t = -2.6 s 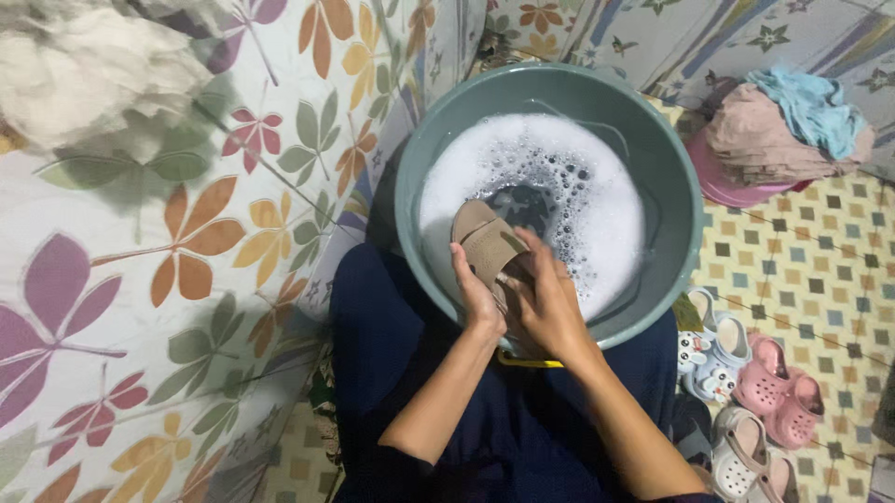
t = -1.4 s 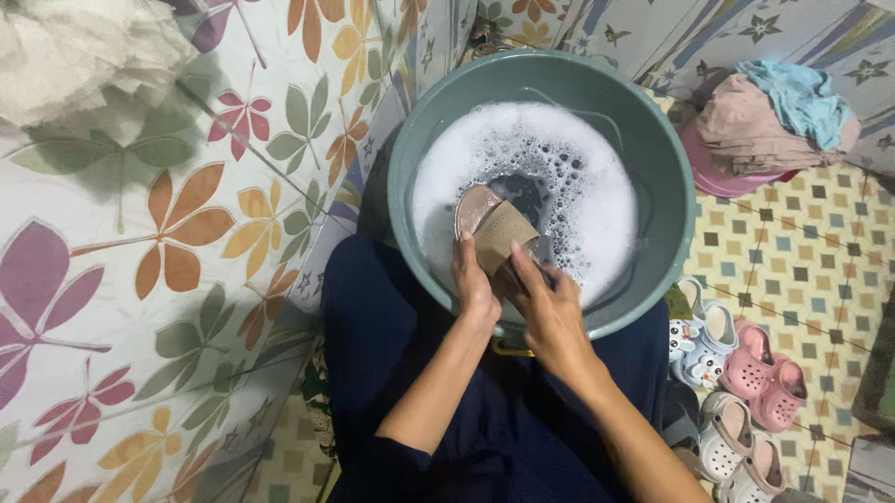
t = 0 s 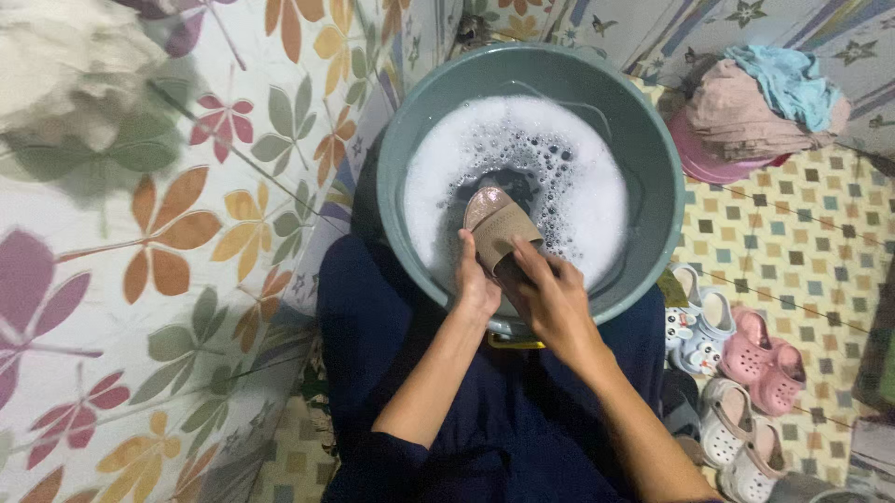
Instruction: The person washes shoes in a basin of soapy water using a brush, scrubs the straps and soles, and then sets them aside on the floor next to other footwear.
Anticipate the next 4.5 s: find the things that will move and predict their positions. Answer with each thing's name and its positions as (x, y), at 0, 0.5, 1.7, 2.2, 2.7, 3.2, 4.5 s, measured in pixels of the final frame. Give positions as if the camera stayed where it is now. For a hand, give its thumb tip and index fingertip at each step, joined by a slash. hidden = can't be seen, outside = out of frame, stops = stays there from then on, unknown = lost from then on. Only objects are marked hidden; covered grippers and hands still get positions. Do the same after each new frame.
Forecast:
beige slide sandal: (503, 246) (494, 218) (482, 116) (519, 151) (534, 178) (530, 192) (535, 188)
dark scrub brush: (519, 270) (573, 265) (509, 118) (564, 98) (584, 99) (591, 117) (591, 102)
left hand: (459, 233)/(492, 224) (434, 192)/(464, 179) (459, 76)/(459, 87) (525, 94)/(517, 103) (549, 124)/(547, 129) (556, 140)/(559, 140) (542, 128)/(530, 138)
right hand: (519, 296)/(520, 242) (590, 285)/(606, 220) (504, 136)/(521, 83) (563, 92)/(576, 40) (596, 78)/(600, 39) (617, 78)/(592, 57) (604, 80)/(624, 30)

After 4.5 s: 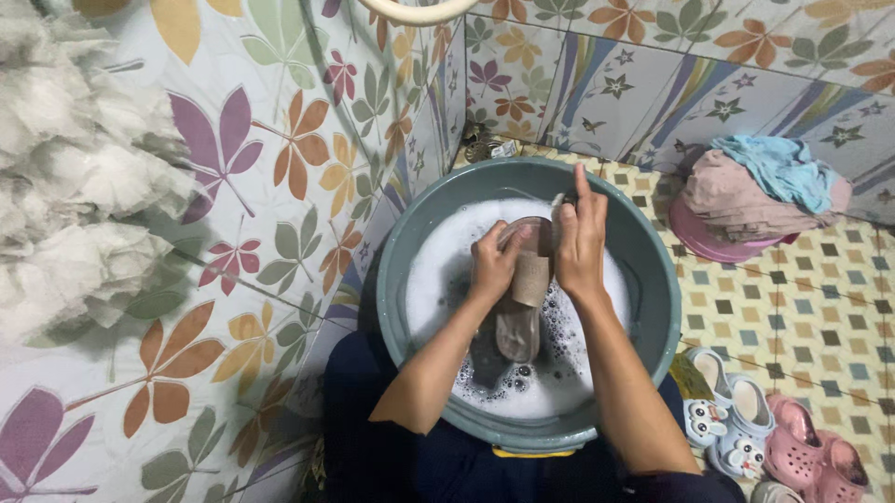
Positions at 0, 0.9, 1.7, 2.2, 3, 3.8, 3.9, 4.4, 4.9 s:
beige slide sandal: (523, 286) (481, 259) (499, 262) (479, 248) (505, 262) (511, 253) (515, 266) (509, 244) (524, 234)
dark scrub brush: (561, 224) (507, 315) (515, 287) (518, 302) (562, 254) (557, 254) (560, 261) (558, 238) (560, 204)
left hand: (525, 234)/(517, 239) (460, 208)/(468, 214) (483, 206)/(483, 208) (444, 201)/(453, 201) (504, 257)/(505, 234) (515, 251)/(510, 233) (516, 268)/(512, 243) (520, 236)/(509, 216) (518, 228)/(524, 209)
right hand: (569, 206)/(584, 165) (499, 309)/(519, 264) (511, 272)/(536, 231) (498, 313)/(526, 257) (550, 233)/(567, 227) (547, 245)/(557, 234) (549, 246)/(557, 237) (556, 209)/(555, 210) (557, 206)/(567, 176)

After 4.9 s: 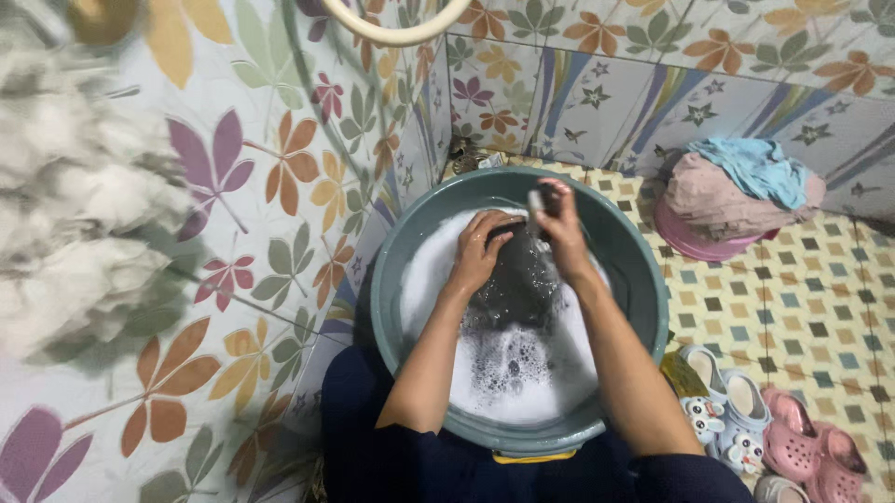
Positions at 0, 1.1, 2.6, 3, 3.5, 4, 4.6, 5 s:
beige slide sandal: (509, 243) (516, 246) (509, 244) (510, 242) (510, 248) (507, 244) (509, 238) (486, 250)
dark scrub brush: (540, 211) (537, 231) (537, 230) (534, 226) (531, 232) (547, 222) (568, 218) (519, 239)
left hand: (503, 238)/(506, 219) (524, 234)/(514, 224) (508, 248)/(511, 223) (512, 248)/(512, 228) (518, 250)/(521, 238) (516, 242)/(511, 225) (522, 250)/(511, 228) (512, 254)/(507, 248)
right hand: (537, 213)/(544, 183) (545, 213)/(539, 214) (507, 236)/(524, 215) (505, 240)/(522, 220) (511, 234)/(526, 218) (524, 246)/(539, 217) (568, 215)/(564, 206) (499, 244)/(519, 227)

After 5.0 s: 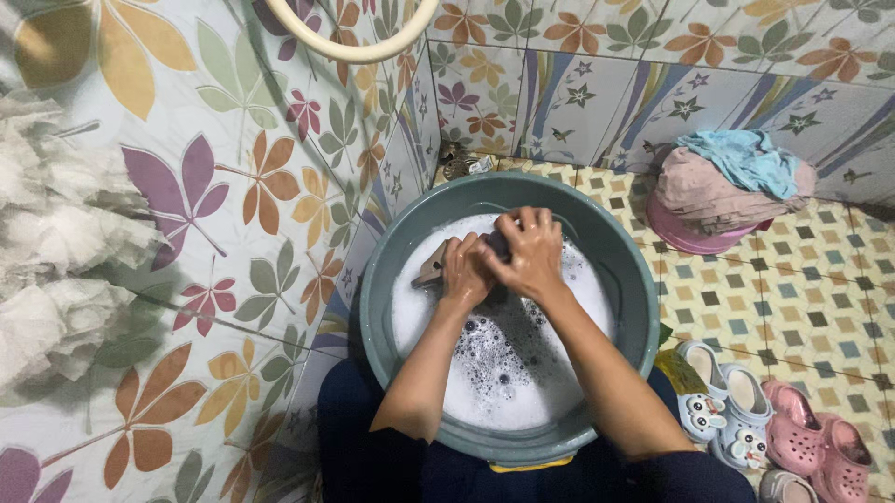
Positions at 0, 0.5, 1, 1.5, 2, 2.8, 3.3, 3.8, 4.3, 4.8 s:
beige slide sandal: (473, 254) (473, 253) (473, 254) (484, 257) (500, 271) (479, 245) (467, 228) (441, 220) (478, 226) (478, 220)
dark scrub brush: (503, 242) (505, 240) (505, 241) (515, 238) (533, 253) (530, 241) (526, 239) (478, 247) (502, 237) (539, 249)
left hand: (500, 257)/(494, 251) (492, 256)/(488, 241) (489, 254)/(488, 247) (484, 261)/(493, 238) (491, 291)/(511, 264) (476, 264)/(427, 234) (425, 221)/(482, 207) (404, 223)/(450, 207) (450, 225)/(482, 212) (442, 222)/(480, 207)
right hand: (483, 248)/(504, 230) (483, 253)/(502, 230) (487, 254)/(502, 234) (504, 246)/(518, 232) (516, 275)/(521, 265) (504, 254)/(513, 237) (502, 274)/(504, 237) (476, 264)/(491, 230) (489, 239)/(518, 217) (545, 262)/(544, 222)

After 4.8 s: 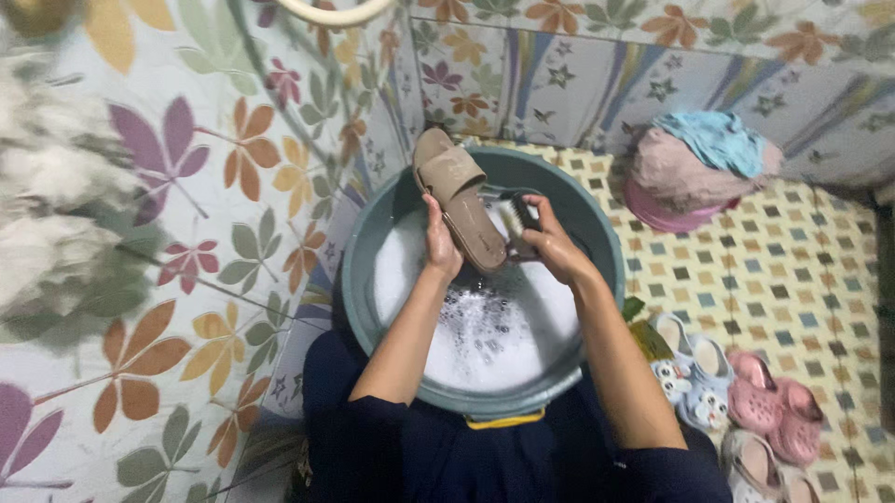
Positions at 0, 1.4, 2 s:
beige slide sandal: (459, 198) (717, 424) (692, 480)
dark scrub brush: (516, 225) (767, 464) outside
left hand: (423, 199)/(461, 186) (640, 270)/(647, 261) (644, 265)/(647, 259)
right hand: (521, 237)/(522, 199) (730, 459)/(769, 451) outside

